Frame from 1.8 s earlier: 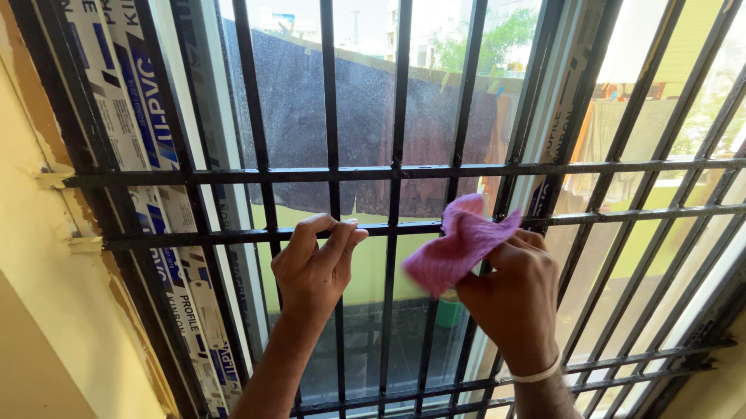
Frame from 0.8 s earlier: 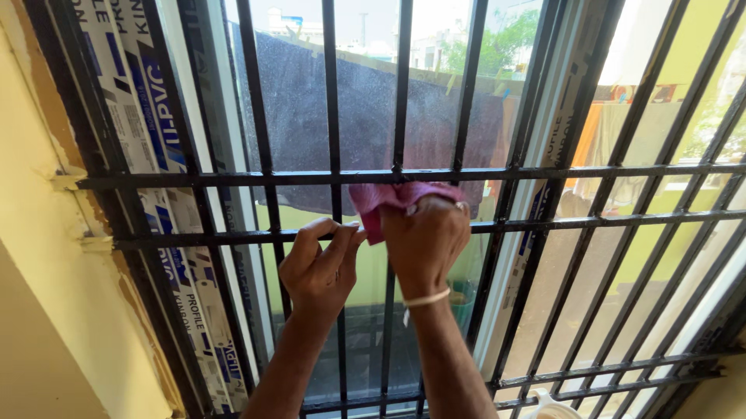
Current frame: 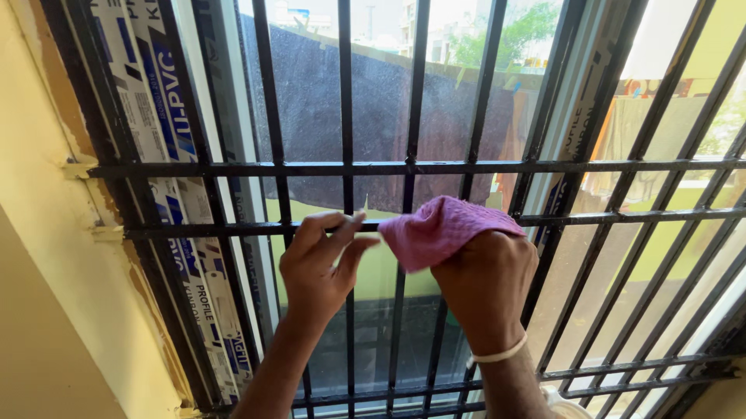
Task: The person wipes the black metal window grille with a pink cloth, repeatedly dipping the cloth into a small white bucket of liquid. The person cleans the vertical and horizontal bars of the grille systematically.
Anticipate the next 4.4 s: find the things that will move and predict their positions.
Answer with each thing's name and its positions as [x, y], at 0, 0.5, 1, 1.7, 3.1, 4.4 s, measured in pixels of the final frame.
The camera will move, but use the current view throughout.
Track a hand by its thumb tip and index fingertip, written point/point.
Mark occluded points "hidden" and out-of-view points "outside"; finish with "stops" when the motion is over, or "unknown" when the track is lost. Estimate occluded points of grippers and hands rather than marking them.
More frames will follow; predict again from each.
pink cloth: [443, 230] [329, 209] [319, 188] [333, 204] [318, 193] [265, 185]
left hand: [382, 240]/[366, 216] [293, 197]/[272, 196] [333, 215]/[335, 181] [343, 228]/[340, 194] [289, 269]/[282, 235] [267, 191]/[282, 209]
right hand: [417, 218]/[432, 234] [367, 195]/[368, 201] [341, 176]/[349, 192] [349, 202]/[365, 225] [304, 230]/[312, 183] [277, 199]/[274, 212]

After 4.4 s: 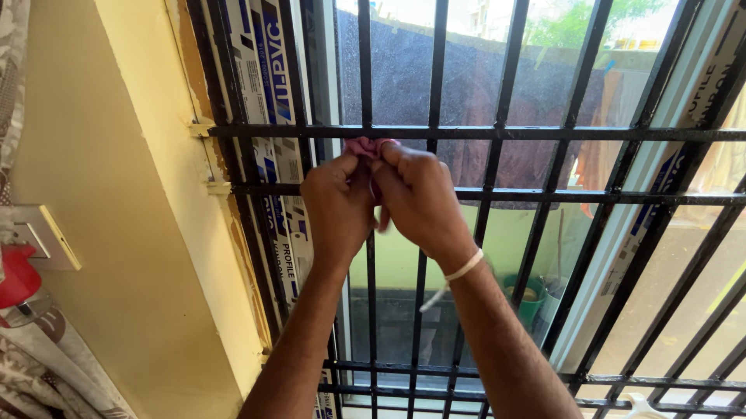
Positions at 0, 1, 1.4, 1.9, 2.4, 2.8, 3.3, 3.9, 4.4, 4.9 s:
pink cloth: [366, 151] [289, 136] [301, 147] [319, 159] [303, 148] [250, 158] [232, 146] [232, 151] [326, 227] [548, 356]
left hand: [367, 157]/[378, 176] [296, 143]/[311, 153] [308, 151]/[316, 154] [326, 165]/[312, 169] [310, 162]/[317, 159] [248, 186]/[245, 182] [202, 210]/[216, 190] [235, 247]/[253, 226] [337, 233]/[317, 211] [557, 355]/[543, 351]
right hand: [377, 164]/[372, 177] [311, 150]/[310, 165] [317, 172]/[322, 169] [329, 239]/[332, 230] [308, 174]/[302, 165] [263, 164]/[265, 157] [236, 152]/[259, 159] [246, 157]/[262, 171] [339, 237]/[333, 217] [574, 365]/[556, 351]

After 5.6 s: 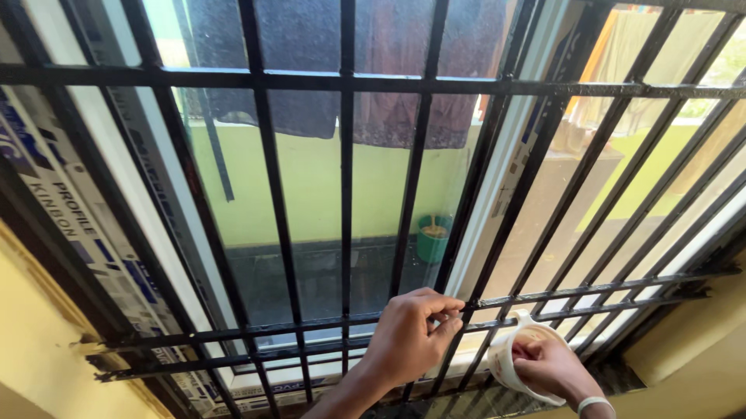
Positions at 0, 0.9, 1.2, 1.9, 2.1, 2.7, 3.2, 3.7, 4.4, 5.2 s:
pink cloth: hidden hidden [543, 347] [558, 348] [548, 356] hidden hidden hidden [580, 315] [426, 253]
left hand: [460, 323]/[462, 306] [466, 334]/[470, 318] [464, 338]/[467, 324] [476, 347]/[480, 333] [476, 349]/[479, 335] [473, 346]/[478, 334] [475, 346]/[483, 336] [467, 347]/[475, 336] [483, 339]/[486, 325] [412, 216]/[401, 214]
right hand: [515, 362]/[510, 359] [541, 362]/[532, 358] [541, 361]/[534, 338] [543, 357]/[545, 346] [538, 355]/[542, 345] [546, 350]/[545, 351] [544, 337]/[556, 344] [549, 338]/[556, 345] [574, 318]/[571, 298] [427, 271]/[452, 232]

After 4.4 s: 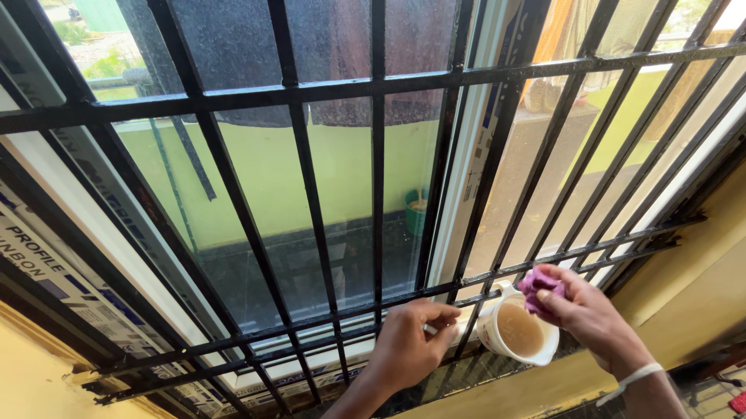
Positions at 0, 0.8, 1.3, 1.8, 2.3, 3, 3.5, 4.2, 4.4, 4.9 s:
pink cloth: [541, 290] [391, 263] [360, 241] [378, 73] [348, 62] [404, 62] [398, 50] [414, 57] [399, 72] [458, 126]
thin toothpick: hidden hidden hidden hidden hidden [222, 111] [237, 108] [239, 106] [236, 104] [233, 106]
left hand: [455, 326]/[458, 313] [374, 233]/[364, 231] [287, 198]/[297, 199] [363, 54]/[347, 21] [269, 118]/[256, 118] [273, 132]/[257, 121] stops
right hand: [536, 294]/[533, 275] [395, 277]/[414, 237] [400, 198]/[401, 195] [324, 123]/[339, 86] [323, 81]/[324, 21] [392, 37]/[405, 11] [398, 13]/outside [405, 36]/[418, 22] [407, 50]/[407, 23] [463, 18]/[474, 21]

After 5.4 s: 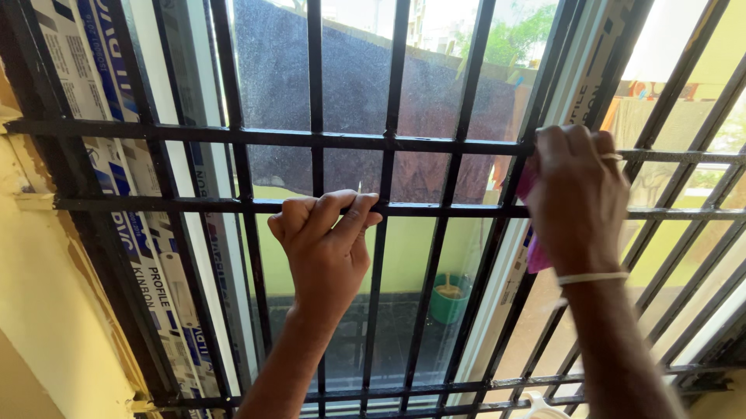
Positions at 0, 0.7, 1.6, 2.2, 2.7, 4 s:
pink cloth: [532, 204] [545, 176] [524, 151] [487, 152] [495, 167] [534, 157]
right hand: [544, 156]/[543, 154] [563, 150]/[562, 147] [532, 137]/[578, 114] [496, 121]/[513, 110] [492, 164]/[502, 155] [544, 190]/[523, 164]

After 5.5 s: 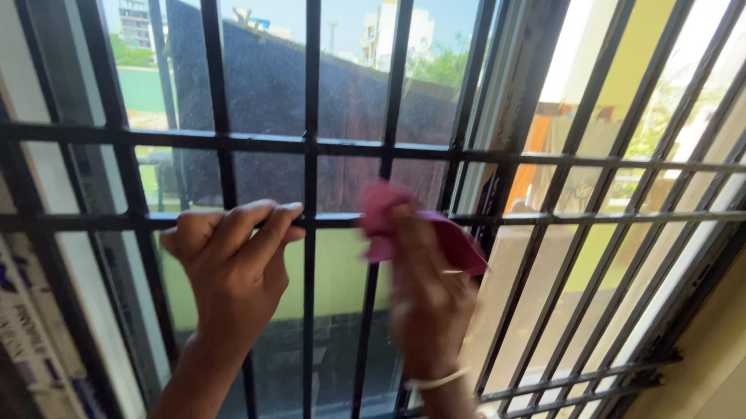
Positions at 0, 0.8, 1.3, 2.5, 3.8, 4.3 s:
pink cloth: [408, 227] [387, 225] [394, 223] [388, 146] [344, 163] [317, 159]
right hand: [400, 240]/[403, 206] [386, 227]/[397, 208] [390, 219]/[408, 219] [379, 152]/[394, 140] [339, 157]/[334, 129] [331, 164]/[347, 149]

